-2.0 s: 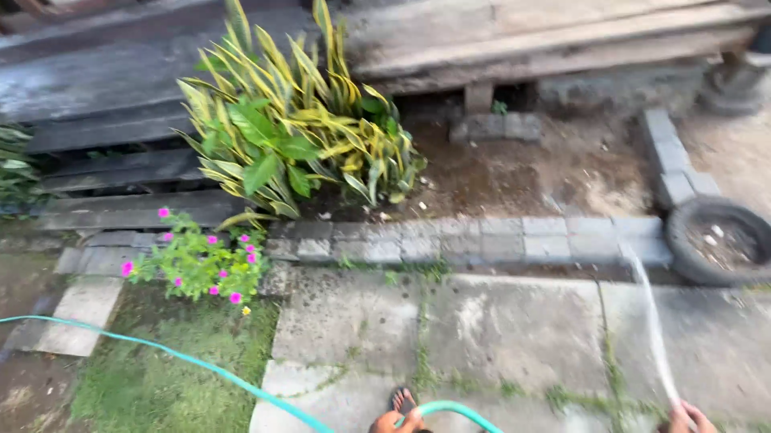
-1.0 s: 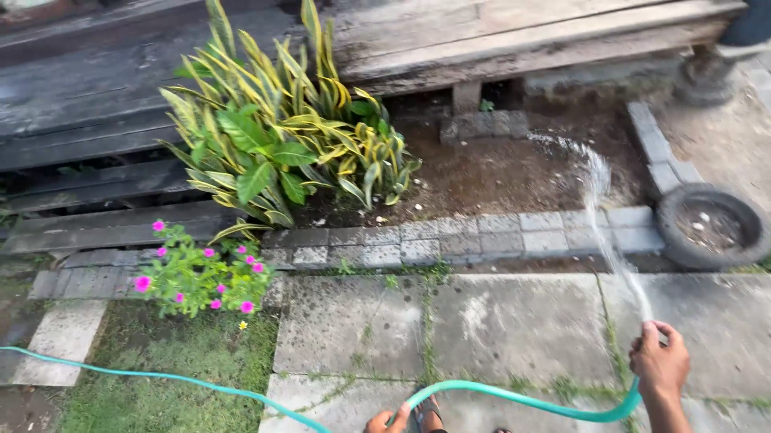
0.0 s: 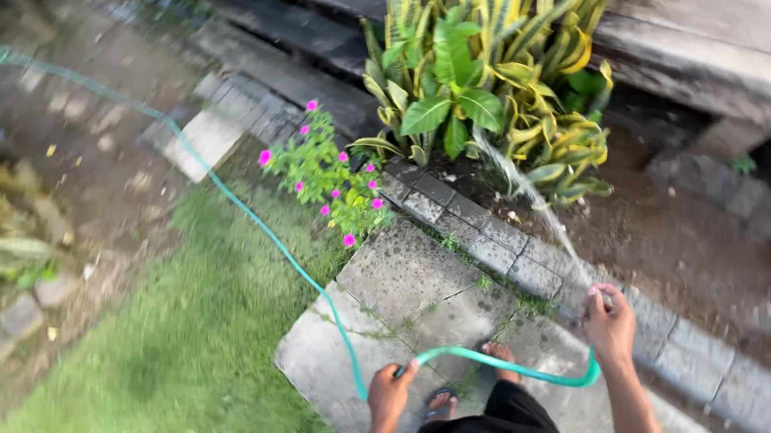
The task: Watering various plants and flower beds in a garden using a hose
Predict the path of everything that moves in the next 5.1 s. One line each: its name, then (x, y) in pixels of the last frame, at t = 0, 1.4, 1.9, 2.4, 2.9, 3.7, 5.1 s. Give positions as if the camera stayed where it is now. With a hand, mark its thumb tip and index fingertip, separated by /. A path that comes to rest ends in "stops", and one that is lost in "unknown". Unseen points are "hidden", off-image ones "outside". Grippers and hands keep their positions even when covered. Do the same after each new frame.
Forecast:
green garden hose: (500, 364) (368, 390) (295, 358) (248, 290) (237, 274) (352, 213) (389, 248)
left hand: (416, 362)/(403, 387) outside outside (140, 344)/(146, 358) (146, 296)/(147, 310) (268, 253)/(269, 271) (313, 258)/(308, 276)
right hand: (594, 288)/(592, 290) (384, 263)/(385, 264) (364, 248)/(356, 247) (356, 222)/(354, 221) (361, 208)/(363, 212) (444, 75)/(438, 82) (491, 150)/(488, 155)

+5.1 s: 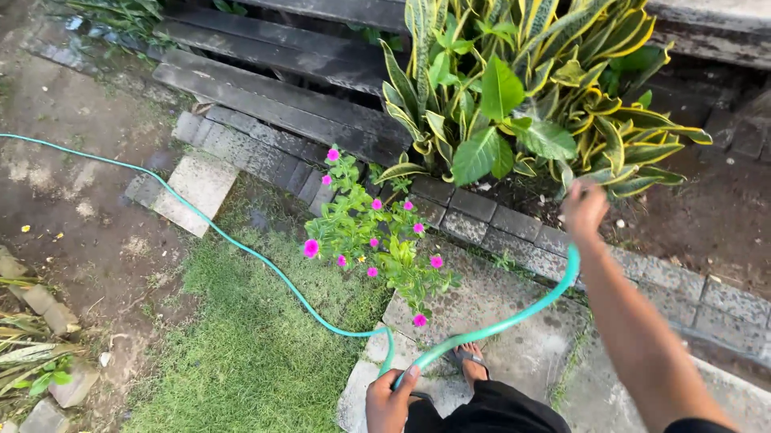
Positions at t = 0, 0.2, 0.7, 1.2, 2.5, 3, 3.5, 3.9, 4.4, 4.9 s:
green garden hose: (494, 330) (492, 338) (500, 366) (514, 366) (457, 335) (339, 382) (213, 432) (157, 372) (109, 345) (30, 359)
left hand: (414, 368)/(412, 389) (410, 376)/(410, 396) (413, 374)/(408, 395) (429, 372)/(423, 393) (369, 380)/(372, 400) outside outside outside (102, 428)/(130, 418) outside/(34, 425)
right hand: (577, 182)/(571, 187) (572, 241)/(571, 243) (594, 289)/(589, 294) (630, 319)/(626, 322) (532, 229)/(532, 212) (347, 243)/(343, 241) (172, 339)/(165, 338) (104, 303)/(103, 302) (52, 296)/(49, 296) (4, 303)/(3, 302)

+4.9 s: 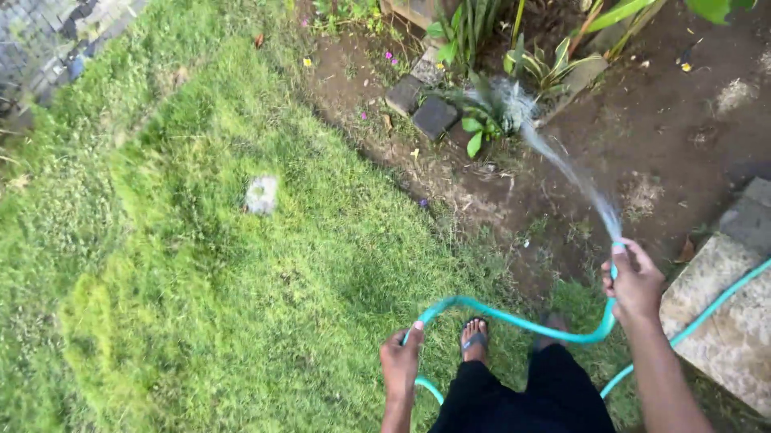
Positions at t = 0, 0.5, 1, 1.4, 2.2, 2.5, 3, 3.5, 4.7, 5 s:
green garden hose: (512, 320) (562, 214) (586, 167) (580, 167) (583, 157) (580, 140) (576, 186) (586, 193) (568, 163) (591, 185)
left hand: (417, 325)/(424, 339) (467, 236)/(469, 249) (512, 190)/(513, 207) (506, 189)/(507, 206) (506, 196)/(506, 210) (506, 194)/(507, 209) (505, 204)/(504, 221) (516, 190)/(506, 211) (485, 208)/(481, 225) (504, 196)/(501, 213)
right hand: (615, 248)/(616, 240) (635, 140)/(632, 134) (635, 93)/(632, 90) (628, 90)/(626, 82) (628, 65)/(625, 57) (623, 51)/(621, 43) (619, 117)/(614, 108) (661, 139)/(660, 132) (645, 75)/(642, 67) (680, 109)/(679, 103)

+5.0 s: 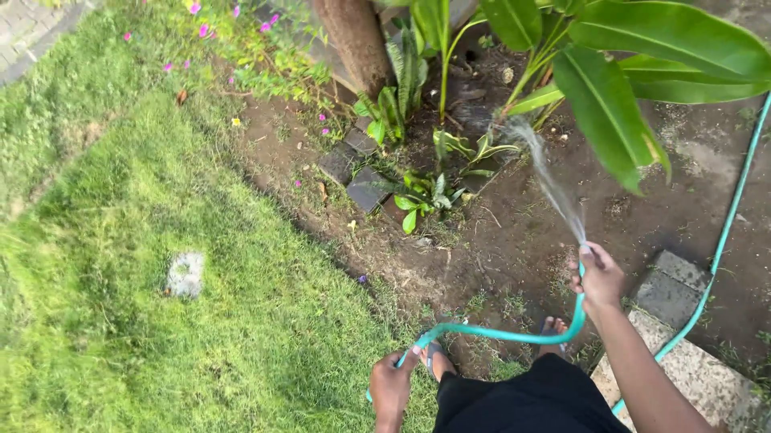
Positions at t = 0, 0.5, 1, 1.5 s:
green garden hose: (504, 336) (616, 298) (743, 214) outside
left hand: (418, 349)/(416, 369) (538, 309)/(517, 314) (638, 236)/(634, 254) (729, 132)/(716, 151)
right hand: (582, 251)/(581, 242) (682, 229)/(676, 223) outside outside

